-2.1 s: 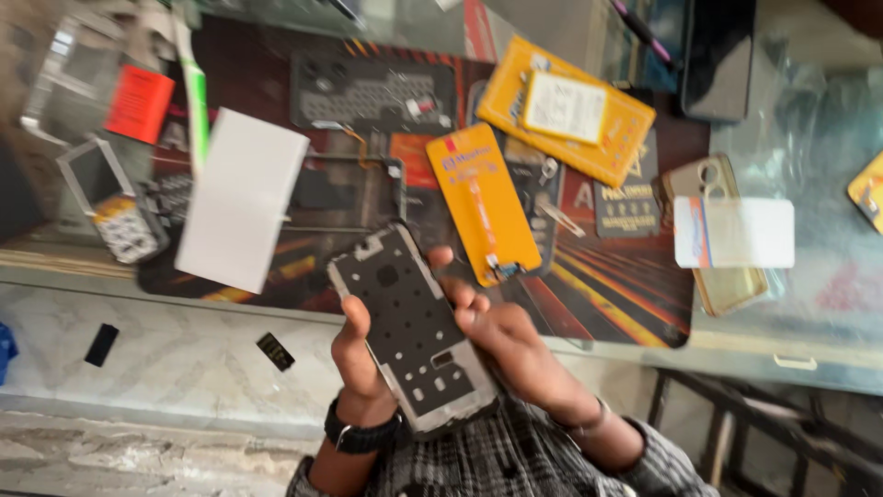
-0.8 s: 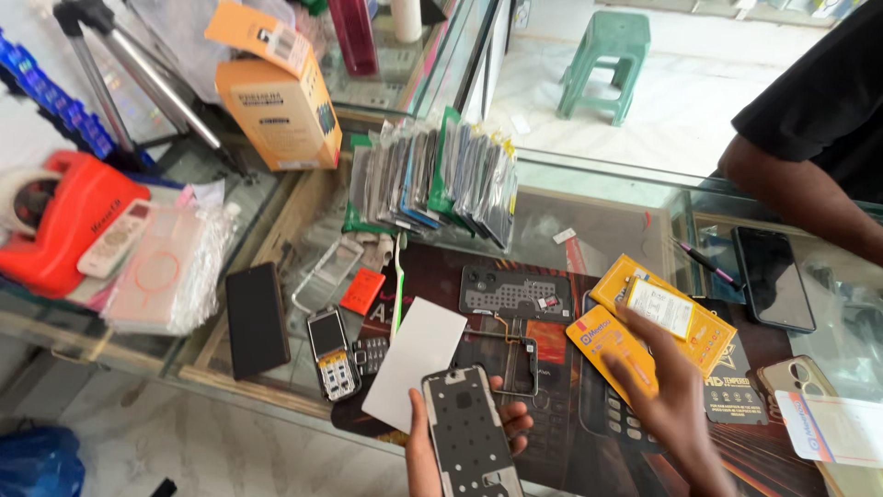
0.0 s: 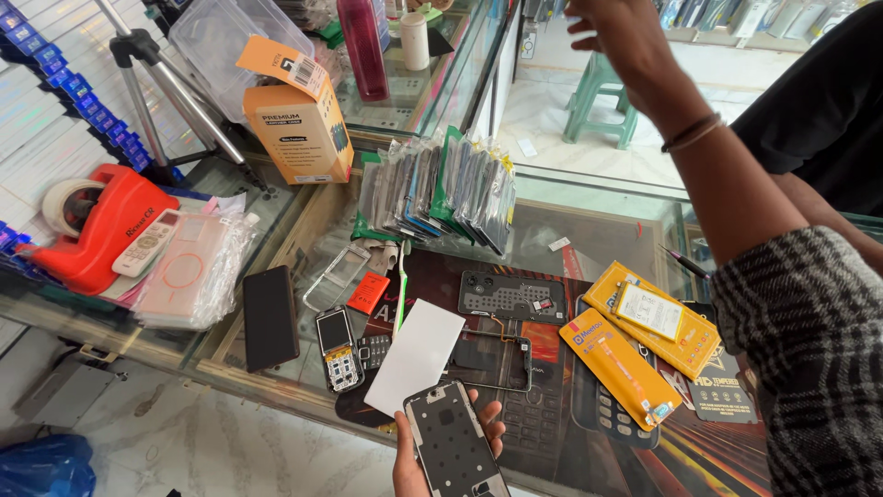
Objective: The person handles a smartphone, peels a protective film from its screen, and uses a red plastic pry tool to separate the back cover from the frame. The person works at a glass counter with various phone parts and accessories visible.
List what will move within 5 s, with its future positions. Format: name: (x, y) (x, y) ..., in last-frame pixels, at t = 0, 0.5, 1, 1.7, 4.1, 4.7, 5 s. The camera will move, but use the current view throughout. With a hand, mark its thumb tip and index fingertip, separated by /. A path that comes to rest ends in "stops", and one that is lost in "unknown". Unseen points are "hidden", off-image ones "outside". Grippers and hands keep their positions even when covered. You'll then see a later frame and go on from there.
smartphone frame with dotted grey panel: (454, 447) (476, 456) (457, 402) (557, 484) (417, 460) hidden hidden
left hand: (393, 410)/(468, 387) (418, 408)/(490, 396) (387, 374)/(452, 332) (478, 438)/(571, 403) (376, 438)/(411, 404) unknown
right hand: outside/(571, 4) (596, 1)/(571, 66) (570, 469)/(583, 464) (607, 491)/(586, 470) unknown

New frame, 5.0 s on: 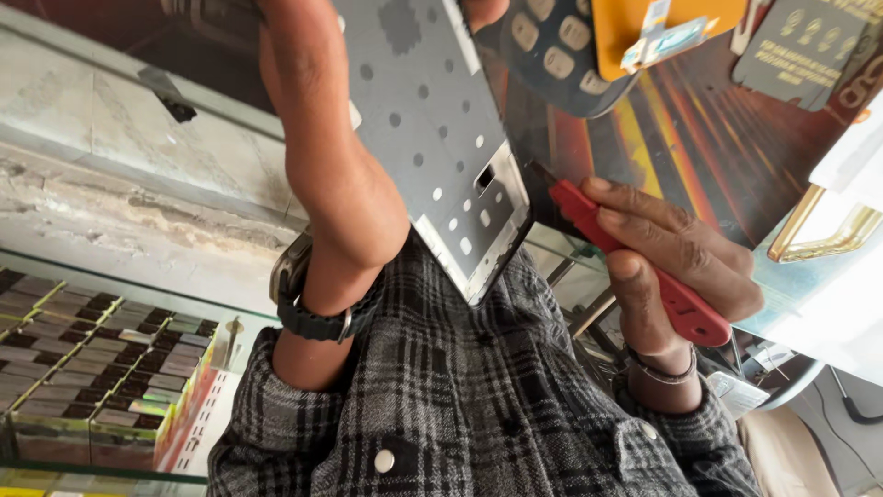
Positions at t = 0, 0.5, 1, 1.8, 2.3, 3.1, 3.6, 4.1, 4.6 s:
red plastic pry tool with blade: (635, 260) (631, 246) (630, 242) (627, 256) (703, 241) (717, 256) (689, 267) (700, 248) (680, 267)
right hand: (620, 250)/(611, 212) (612, 232)/(604, 201) (612, 231)/(603, 206) (538, 187)/(542, 201) (638, 192)/(652, 158) (645, 194)/(661, 170) (619, 185)/(636, 156) (627, 168)/(634, 154) (620, 166)/(621, 150)

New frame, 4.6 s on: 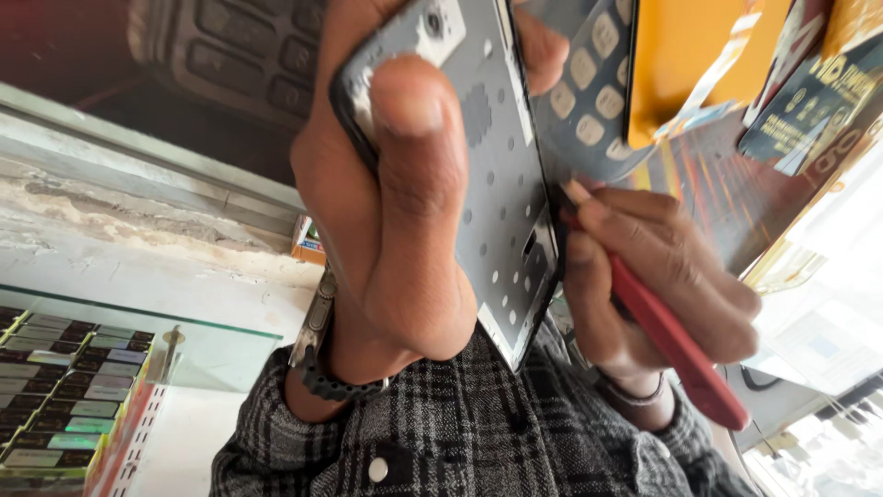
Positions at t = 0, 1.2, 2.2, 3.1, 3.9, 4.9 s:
red plastic pry tool with blade: (655, 318) (691, 292) (687, 303) (661, 306) (672, 337) (662, 335)
right hand: (598, 212)/(600, 200) (611, 207)/(625, 198) (601, 215)/(613, 198) (592, 213)/(600, 199) stops

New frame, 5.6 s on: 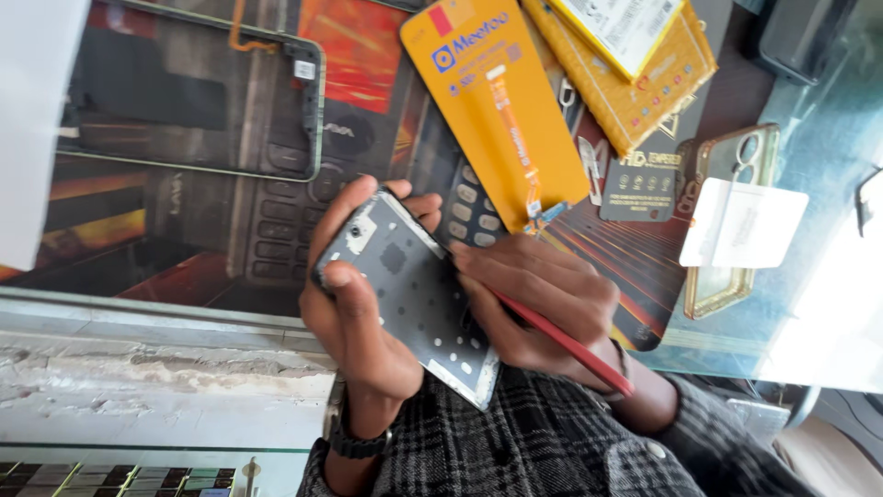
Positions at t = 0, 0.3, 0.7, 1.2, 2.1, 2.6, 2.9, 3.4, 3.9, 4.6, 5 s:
smartphone frame with dotted grey panel: (414, 297) (423, 301) (421, 292) (428, 294) (443, 297) (420, 314) (422, 343) (418, 333) (426, 328) (426, 293) (416, 277)
red plastic pry tool with blade: (552, 331) (558, 332) (557, 287) (563, 282) (555, 258) (545, 275) (562, 306) (566, 290) (590, 264) (574, 298) (556, 290)
left hand: (318, 269)/(363, 188) (329, 274)/(371, 190) (345, 269)/(382, 192) (356, 268)/(393, 190) (368, 248)/(399, 179) (319, 259)/(389, 191) (329, 297)/(420, 206) (341, 328)/(444, 206) (331, 290)/(463, 210) (369, 299)/(455, 215) (363, 288)/(440, 209)
right hand: (454, 263)/(456, 256) (458, 265)/(462, 254) (470, 241)/(474, 225) (478, 237)/(481, 215) (477, 221)/(477, 202) (484, 239)/(487, 210) (497, 256)/(499, 227) (522, 268)/(522, 229) (565, 247)/(547, 225) (549, 268)/(552, 236) (519, 261)/(532, 233)

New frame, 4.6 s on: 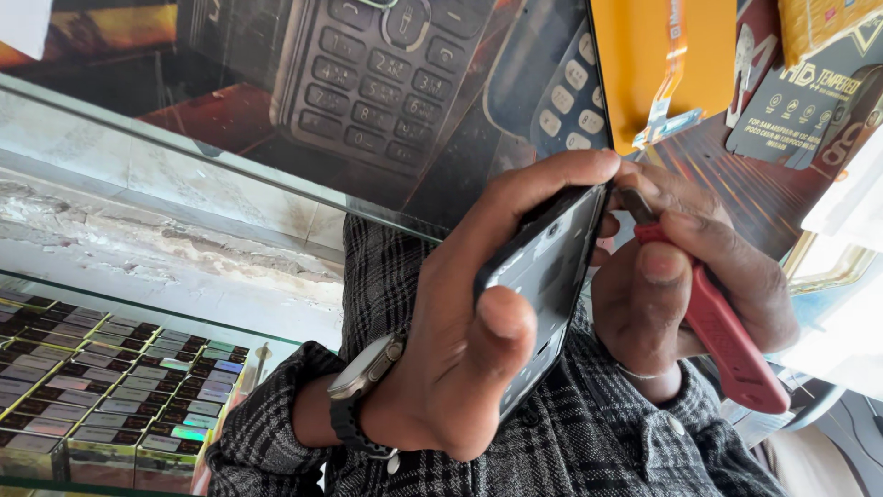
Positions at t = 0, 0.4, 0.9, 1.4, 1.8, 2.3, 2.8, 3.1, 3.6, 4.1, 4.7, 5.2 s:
smartphone frame with dotted grey panel: (544, 283) (529, 254) (522, 231) (515, 217) (519, 209) (527, 205) (519, 199) (536, 203) (536, 194) (538, 197) (529, 197) (538, 250)
red plastic pry tool with blade: (706, 306) (687, 293) (660, 306) (651, 301) (650, 295) (674, 280) (654, 281) (678, 274) (673, 273) (669, 287) (670, 312) (805, 307)
left hand: (494, 307)/(581, 167) (476, 276)/(560, 153) (480, 260)/(552, 149) (471, 254)/(539, 139) (475, 248)/(542, 133) (473, 245)/(549, 131) (471, 240)/(538, 129) (488, 255)/(556, 132) (485, 253)/(547, 134) (492, 253)/(538, 146) (483, 239)/(535, 135) (476, 301)/(567, 148)
right hand: (683, 260)/(692, 215) (646, 244)/(666, 207) (620, 218)/(633, 196) (607, 219)/(613, 202) (610, 213)/(620, 195) (641, 232)/(654, 194) (616, 213)/(630, 189) (651, 227)/(659, 190) (643, 226)/(656, 186) (625, 221)/(648, 188) (620, 215)/(633, 204) (765, 247)/(734, 206)

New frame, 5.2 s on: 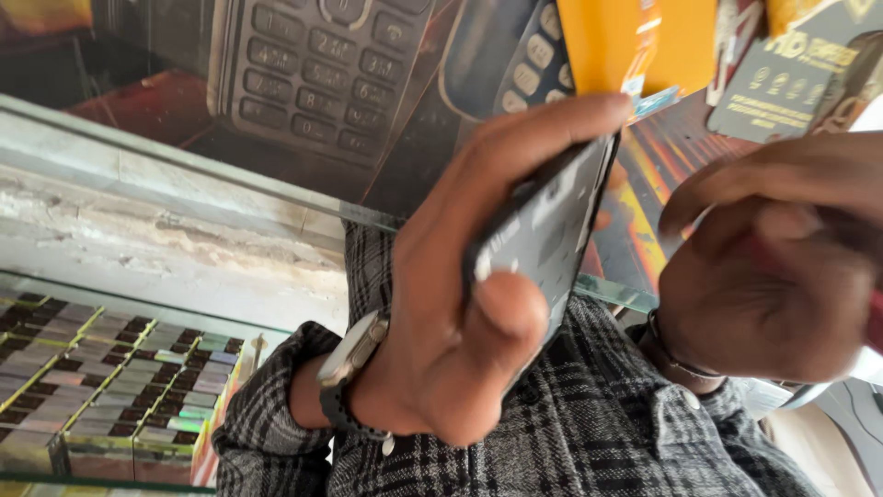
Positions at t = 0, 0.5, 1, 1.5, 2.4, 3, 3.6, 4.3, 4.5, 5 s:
smartphone frame with dotted grey panel: (549, 235) (604, 307) (657, 318) (733, 278) (793, 292) (799, 281) (792, 272) (766, 239) (741, 239) (740, 248)
red plastic pry tool with blade: (828, 283) (811, 239) (787, 198) (823, 215) (879, 220) (863, 209) (833, 210) (781, 293) (789, 294) (776, 322)
left hand: (488, 290)/(575, 128) (625, 386)/(597, 151) (738, 419)/(675, 185) (800, 386)/(711, 156) (869, 354)/(772, 184) (836, 369)/(772, 204) (828, 364)/(765, 203) (775, 318)/(733, 191) (754, 297)/(716, 189) (748, 275)/(715, 178)
right hand: (785, 223)/(750, 182) (651, 237)/(643, 204) (637, 242)/(642, 230) (649, 225)/(680, 235) (710, 219)/(698, 223) (721, 225)/(721, 221) (705, 231)/(707, 227) (685, 215)/(695, 215) (671, 217)/(682, 216) (651, 300)/(657, 295)

